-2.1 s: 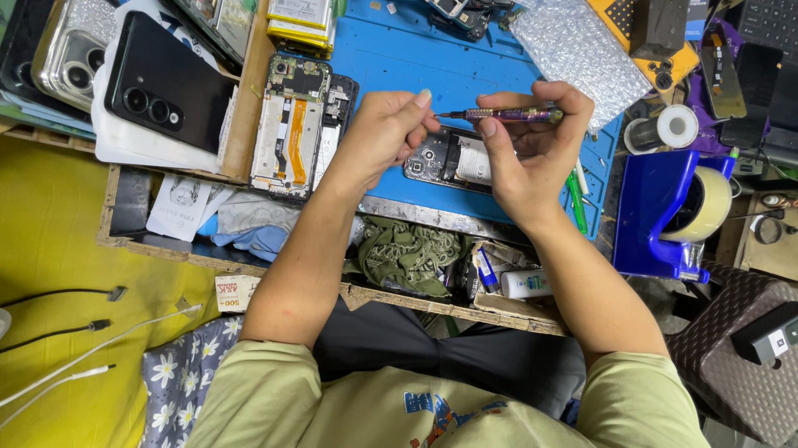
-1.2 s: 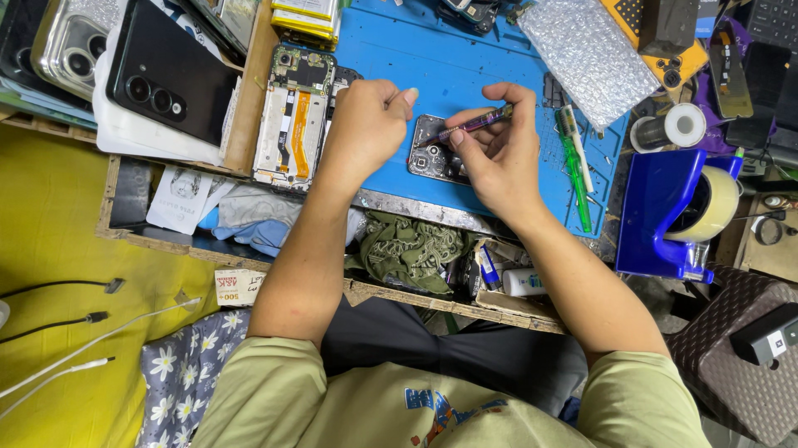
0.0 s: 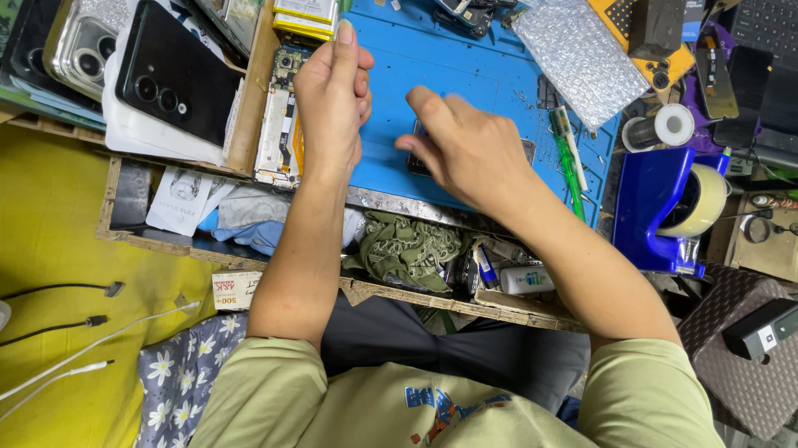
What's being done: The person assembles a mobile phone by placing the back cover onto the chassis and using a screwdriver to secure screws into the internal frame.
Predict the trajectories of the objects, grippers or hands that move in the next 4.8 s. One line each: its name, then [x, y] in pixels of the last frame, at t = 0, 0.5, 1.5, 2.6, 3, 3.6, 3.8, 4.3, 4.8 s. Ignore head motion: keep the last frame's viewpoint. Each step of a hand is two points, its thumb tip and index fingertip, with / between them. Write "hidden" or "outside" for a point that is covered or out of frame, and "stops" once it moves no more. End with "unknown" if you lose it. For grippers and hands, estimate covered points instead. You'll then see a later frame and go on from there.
iridescent precision screwdriver: hidden hidden [504, 110] [500, 137] [489, 145] [472, 149] stops
left hand: [343, 29]/[366, 68] [353, 31]/[371, 72] [432, 86]/[437, 127] [425, 121]/[400, 136] [418, 126]/[393, 139] [411, 167]/[383, 171] [412, 168]/[383, 170] [413, 170]/[392, 171] [413, 170]/[391, 172]
right hand: [406, 147]/[409, 101] [412, 143]/[410, 94] [482, 118]/[534, 98] [484, 142]/[518, 106] [481, 148]/[515, 117] [462, 157]/[492, 124] stops

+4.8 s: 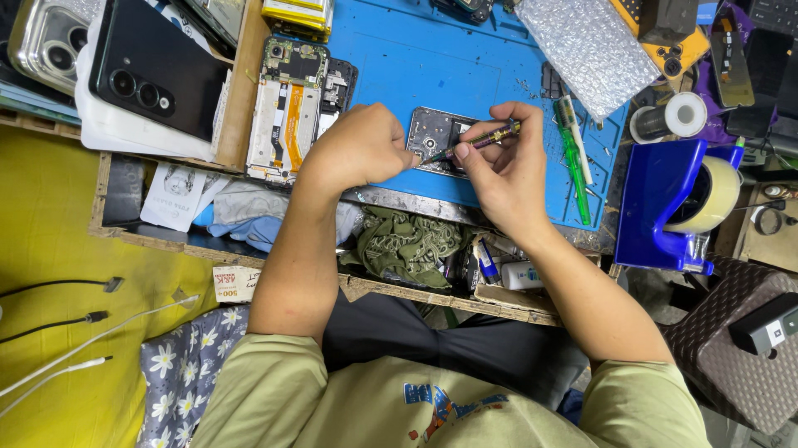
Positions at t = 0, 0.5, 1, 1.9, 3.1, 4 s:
iridescent precision screwdriver: [475, 143] [431, 161] [430, 158] [456, 106] [470, 70] [440, 34]
left hand: [413, 163]/[390, 165] [412, 93]/[388, 109] [406, 101]/[384, 108] [372, 45]/[364, 75] [373, 49]/[374, 47] [364, 53]/[360, 32]
right hand: [461, 148]/[495, 113] [439, 172]/[428, 134] [421, 171]/[428, 122] [438, 125]/[460, 82] [461, 79]/[487, 45] [435, 42]/[460, 4]

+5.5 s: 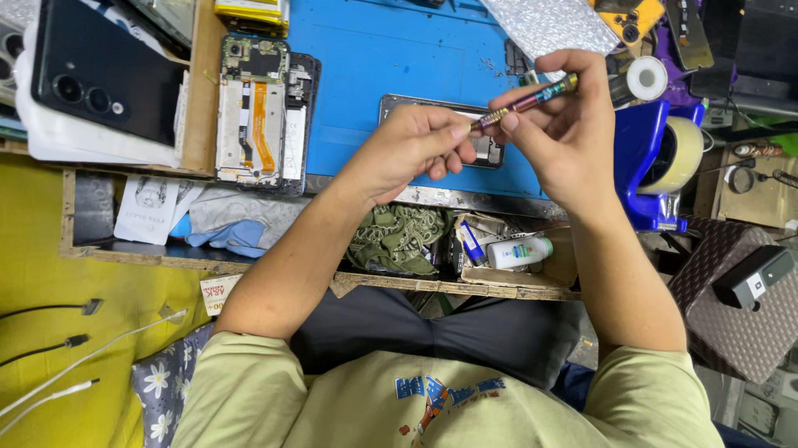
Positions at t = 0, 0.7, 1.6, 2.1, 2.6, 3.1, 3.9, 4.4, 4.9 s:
iridescent precision screwdriver: [521, 105] [554, 151] [536, 175] [562, 157] [556, 159] [556, 159] [557, 160] [527, 166] [527, 163]
left hand: [461, 124]/[478, 132] [477, 140]/[499, 152] [477, 141]/[496, 154] [454, 124]/[468, 129] [459, 125]/[466, 132] [460, 128]/[466, 133] [454, 122]/[451, 126] stops
right hand: [509, 115]/[546, 71] [539, 155]/[596, 126] [515, 179]/[563, 161] [556, 157]/[602, 129] [545, 160]/[587, 136] [545, 161]/[586, 135] [546, 161]/[589, 137] [522, 173]/[555, 136] [512, 171]/[536, 127]

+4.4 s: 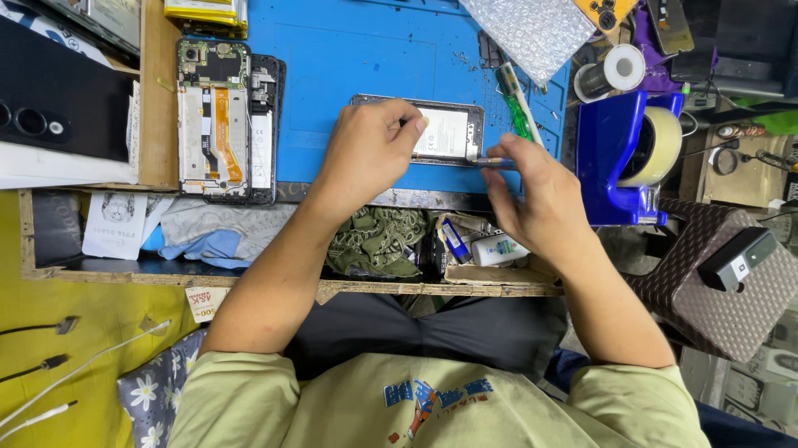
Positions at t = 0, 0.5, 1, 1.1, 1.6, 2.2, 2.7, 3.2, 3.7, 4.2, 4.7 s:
iridescent precision screwdriver: [496, 163] [497, 159] [498, 150] [499, 149] [500, 149] [536, 137] [499, 149] [516, 145] [532, 151] stops
left hand: [423, 120]/[418, 118] [421, 116]/[416, 120] [417, 110]/[414, 119] [418, 106]/[414, 117] [407, 81]/[452, 128] [412, 84]/[462, 129] [420, 91]/[471, 134] [444, 118]/[467, 146] [456, 146]/[460, 152] [456, 148]/[462, 156] [455, 141]/[460, 160]
right hand: [493, 169]/[522, 132] [483, 167]/[503, 122] [483, 163]/[507, 109] [480, 161]/[511, 108] [482, 163]/[520, 111] [500, 149]/[560, 107] [477, 161]/[539, 120] [486, 157]/[556, 120] [501, 159]/[576, 131] stops

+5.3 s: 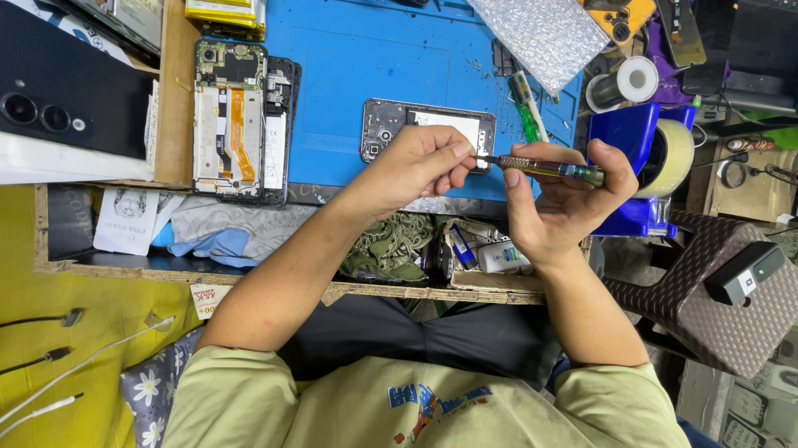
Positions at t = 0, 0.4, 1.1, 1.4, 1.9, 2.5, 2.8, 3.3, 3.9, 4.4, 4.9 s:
iridescent precision screwdriver: [541, 168] [541, 171] [548, 168] [540, 162] [528, 163] [522, 160] [523, 155] [541, 147] [511, 141] [564, 131] [551, 110]
left hand: [466, 147]/[472, 168] [466, 147]/[471, 169] [461, 138]/[471, 169] [440, 126]/[454, 147] [436, 122]/[450, 135] [435, 117]/[453, 128] [432, 100]/[462, 121] [432, 97]/[471, 124] [435, 101]/[479, 127] [436, 98]/[471, 122] [431, 98]/[452, 117]
right hand: [510, 173]/[589, 150] [511, 175]/[592, 154] [519, 173]/[601, 145] [520, 166]/[575, 128] [512, 170]/[556, 129] [504, 173]/[541, 120] [505, 168]/[543, 122] [507, 159]/[558, 114] [486, 154]/[546, 114] [530, 140]/[606, 109] [527, 113]/[587, 84]

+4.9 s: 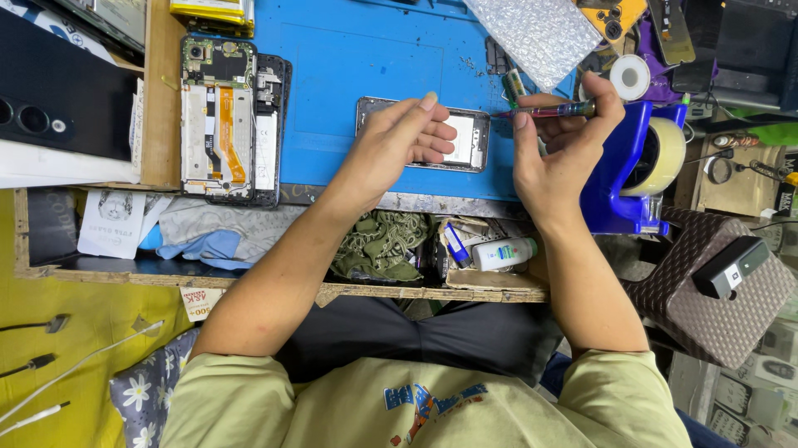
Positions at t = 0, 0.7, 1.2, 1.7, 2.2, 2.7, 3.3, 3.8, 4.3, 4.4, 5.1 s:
iridescent precision screwdriver: [546, 112] [547, 113] [527, 134] [529, 139] [528, 143] [556, 119] [542, 114] [536, 114] [527, 98] [523, 104] [528, 96]
left hand: [427, 99]/[447, 118] [437, 115]/[450, 121] [466, 156]/[455, 149] [462, 155]/[456, 149] [462, 155]/[456, 150] [456, 146]/[446, 125] [455, 146]/[447, 126] [454, 144]/[446, 126] [418, 136]/[438, 107] [419, 136]/[440, 106] [430, 140]/[450, 97]
right hand: [522, 114]/[582, 86] [520, 116]/[581, 88] [505, 139]/[571, 102] [502, 146]/[573, 109] [499, 149]/[570, 110] [527, 121]/[600, 94] [514, 117]/[575, 86] [511, 116]/[567, 84] [507, 111]/[550, 55] [508, 118]/[548, 58] [507, 115]/[553, 61]

